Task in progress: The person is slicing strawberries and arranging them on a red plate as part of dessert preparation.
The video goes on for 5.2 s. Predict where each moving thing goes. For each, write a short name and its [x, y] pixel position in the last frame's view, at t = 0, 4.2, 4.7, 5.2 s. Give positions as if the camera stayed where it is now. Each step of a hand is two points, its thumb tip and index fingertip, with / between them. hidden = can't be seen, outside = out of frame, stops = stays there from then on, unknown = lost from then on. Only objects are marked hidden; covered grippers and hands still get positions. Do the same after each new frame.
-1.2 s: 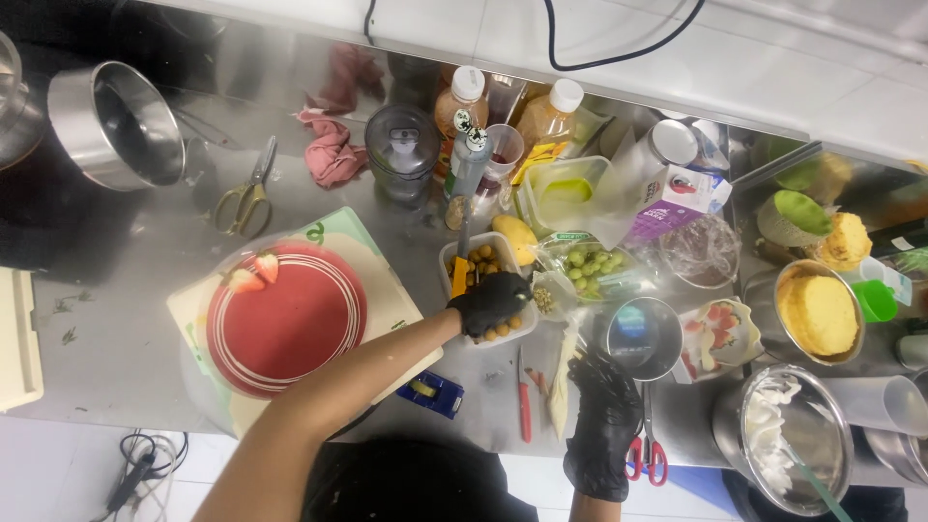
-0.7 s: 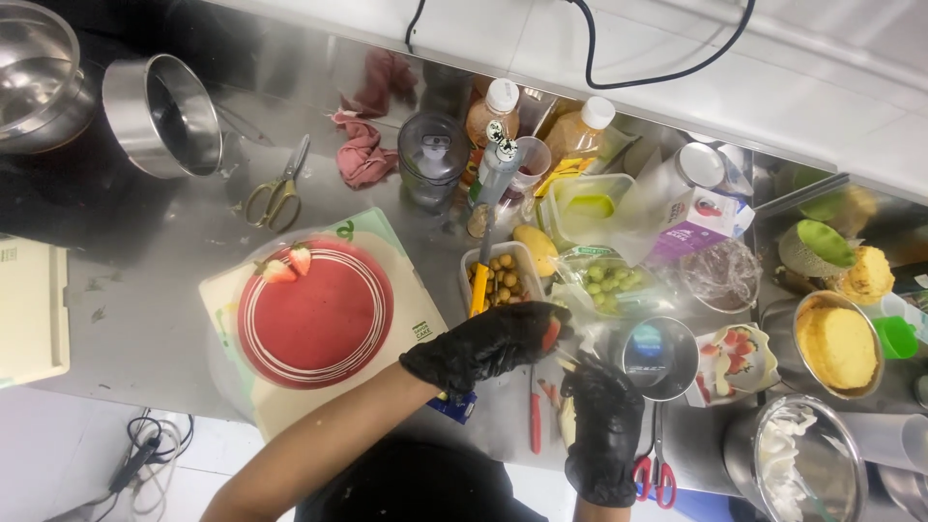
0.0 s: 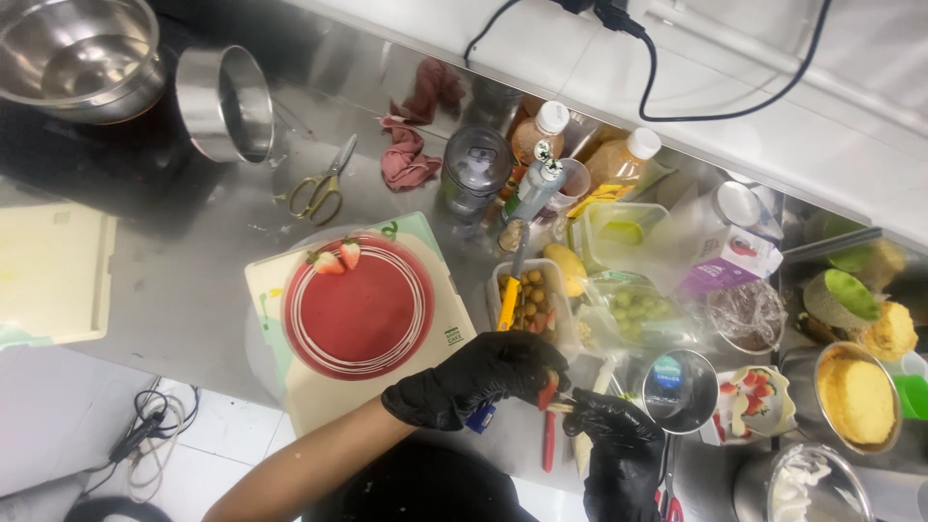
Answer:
strawberry half: [547, 391] [380, 272] [385, 274] [393, 258]
left hand: [542, 387]/[558, 367] [389, 274]/[392, 250] [397, 284]/[400, 247] [398, 273]/[404, 236]

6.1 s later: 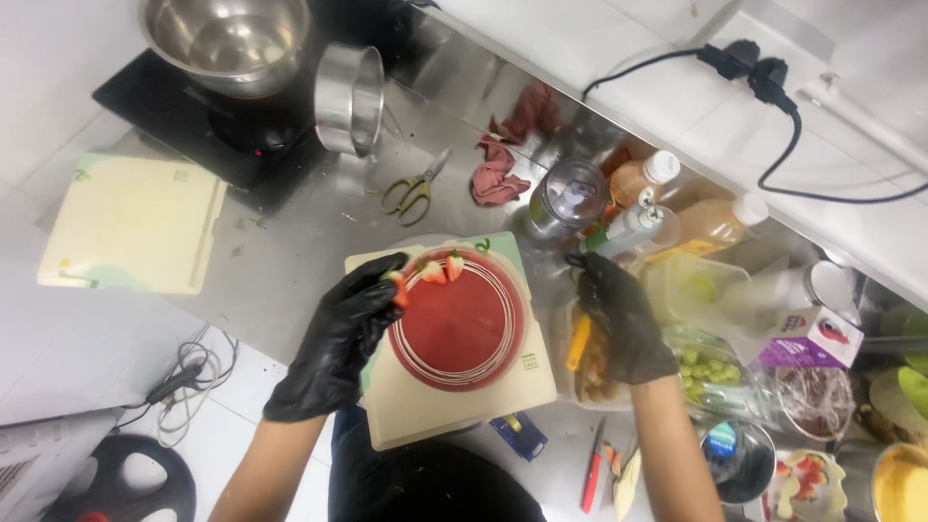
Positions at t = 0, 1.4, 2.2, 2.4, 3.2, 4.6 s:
strawberry half: [397, 289] [379, 309] [363, 305] [361, 305] [445, 323] [467, 270]
left hand: [394, 291]/[394, 260] [370, 307]/[369, 272] [361, 305]/[357, 278] [358, 305]/[355, 277] [431, 318]/[451, 290] [463, 273]/[467, 255]
right hand: [593, 255]/[586, 262] [531, 327]/[525, 317] [471, 269]/[459, 240] [470, 267]/[461, 247] [527, 351]/[550, 323] [558, 341]/[580, 312]

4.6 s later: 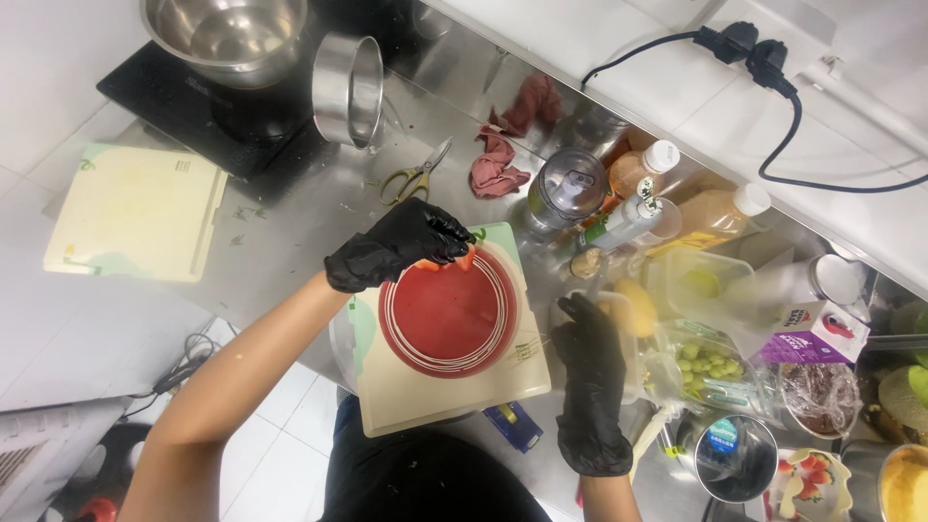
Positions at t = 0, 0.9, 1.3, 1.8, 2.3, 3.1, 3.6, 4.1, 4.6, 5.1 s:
strawberry half: [465, 257] [466, 261] [472, 265] [480, 269] stops
strawberry half: hidden hidden hidden hidden hidden hidden hidden [660, 370] [654, 409] [605, 420]
wooden toothpick: hidden hidden hidden hidden hidden hidden hidden [686, 393] [675, 418] [622, 419]
left hand: [462, 261]/[466, 242] [459, 250]/[464, 261] [470, 264]/[464, 247] [542, 313]/[540, 274] [560, 360]/[558, 351] [565, 442]/[554, 426] [587, 335]/[589, 325] [655, 384]/[665, 358] [645, 410]/[647, 401] [592, 424]/[600, 398]
right hand: [557, 329]/[581, 300] [535, 336]/[551, 310] [534, 328]/[538, 303] [529, 323]/[534, 302] [553, 312]/[540, 306] [571, 347]/[560, 332] [690, 400]/[674, 381] [704, 414]/[713, 393] [689, 432]/[706, 418] [635, 429]/[642, 410]

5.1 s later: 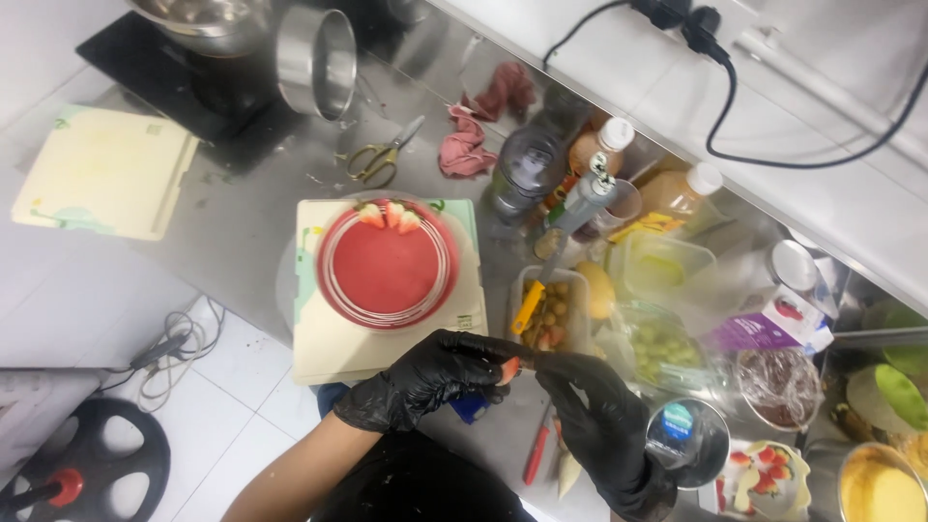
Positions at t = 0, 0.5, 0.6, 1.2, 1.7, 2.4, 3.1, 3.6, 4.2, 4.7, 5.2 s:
strawberry half: [509, 370] [331, 250] [333, 237] [360, 233] [363, 227] [368, 218] stops
strawberry half: hidden hidden hidden hidden hidden hidden hidden hidden [614, 310] [520, 295] [443, 283]
wooden toothpick: [528, 370] [359, 245] [358, 235] hidden hidden hidden hidden hidden hidden hidden hidden
wooden toothpick: hidden hidden hidden hidden hidden hidden hidden hidden hidden [529, 344] [486, 327]
left hand: [499, 376]/[518, 355] [325, 265]/[334, 243] [323, 250]/[331, 233] [360, 236]/[359, 233] [364, 246]/[372, 232] [431, 388]/[437, 377] [564, 354]/[557, 345] [594, 311]/[577, 331] [589, 316]/[620, 300] [508, 319]/[528, 296] [440, 320]/[461, 274]
right hand: [541, 382]/[546, 360] [520, 306]/[510, 284] [516, 311]/[507, 286] [518, 307]/[521, 290] [490, 338]/[495, 310] [466, 353]/[482, 325] [604, 406]/[599, 387] [622, 395]/[619, 377] [655, 422]/[667, 390] [556, 371]/[554, 351] [491, 340]/[493, 315]

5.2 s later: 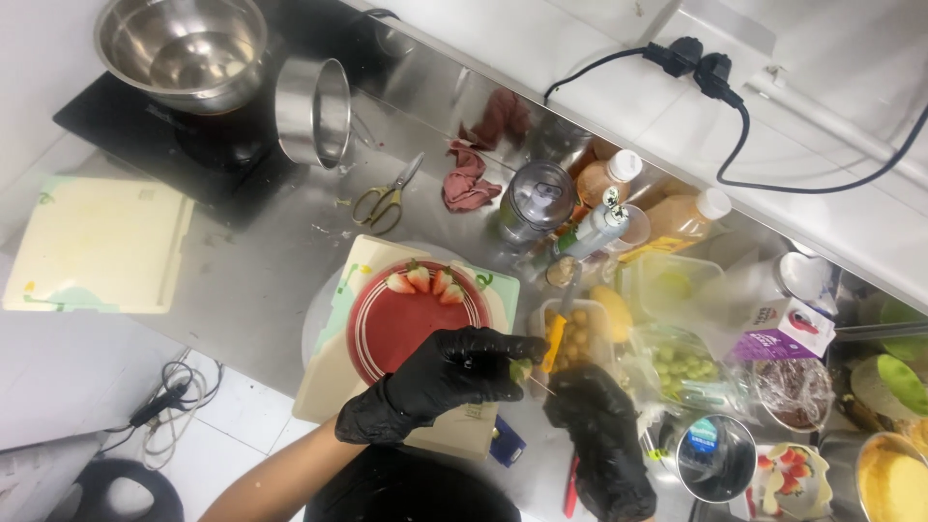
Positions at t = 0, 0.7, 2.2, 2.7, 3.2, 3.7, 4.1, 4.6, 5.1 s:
strawberry half: [521, 371] [485, 322] [463, 293] stops
strawberry half: hidden hidden [589, 362] [589, 362] [589, 362] [612, 370] [634, 378] [585, 429] [502, 430]
left hand: [513, 400]/[526, 349] [459, 349]/[449, 290] [248, 391]/[206, 375] [441, 454]/[443, 426] [522, 432]/[549, 392] [575, 348]/[567, 344] [625, 371]/[629, 368] [578, 422]/[598, 405] [487, 419]/[510, 406]
right hand: [548, 398]/[548, 374] [493, 326]/[497, 308] [538, 370]/[531, 357] [516, 380]/[519, 356] [551, 402]/[545, 385] [620, 448]/[612, 426] [696, 446]/[687, 434] unknown

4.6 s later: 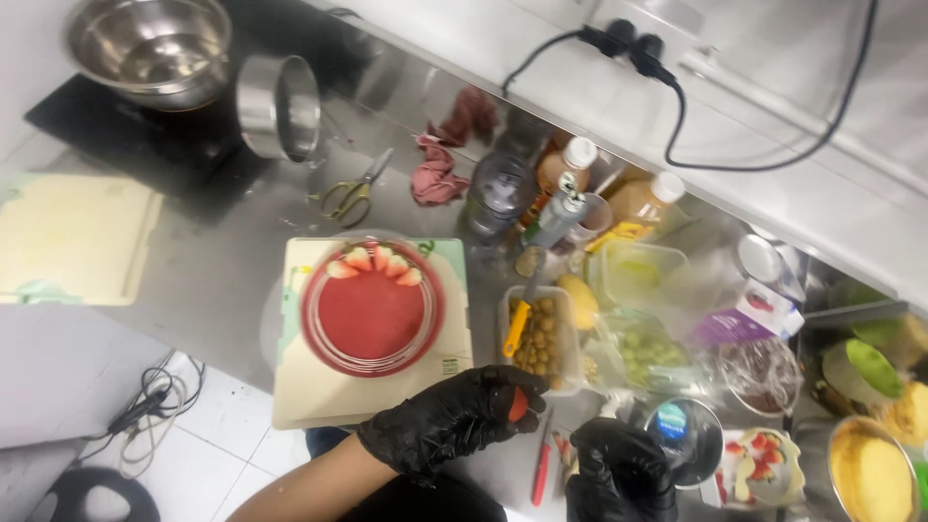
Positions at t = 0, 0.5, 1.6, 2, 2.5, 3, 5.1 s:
strawberry half: [518, 406] [425, 403] [327, 339] [321, 332] stops
left hand: [509, 398]/[532, 383] [409, 392]/[437, 381] [326, 342]/[322, 292] [329, 333]/[286, 266] [427, 397]/[422, 337] [429, 399]/[424, 343] [530, 321]/[537, 322]

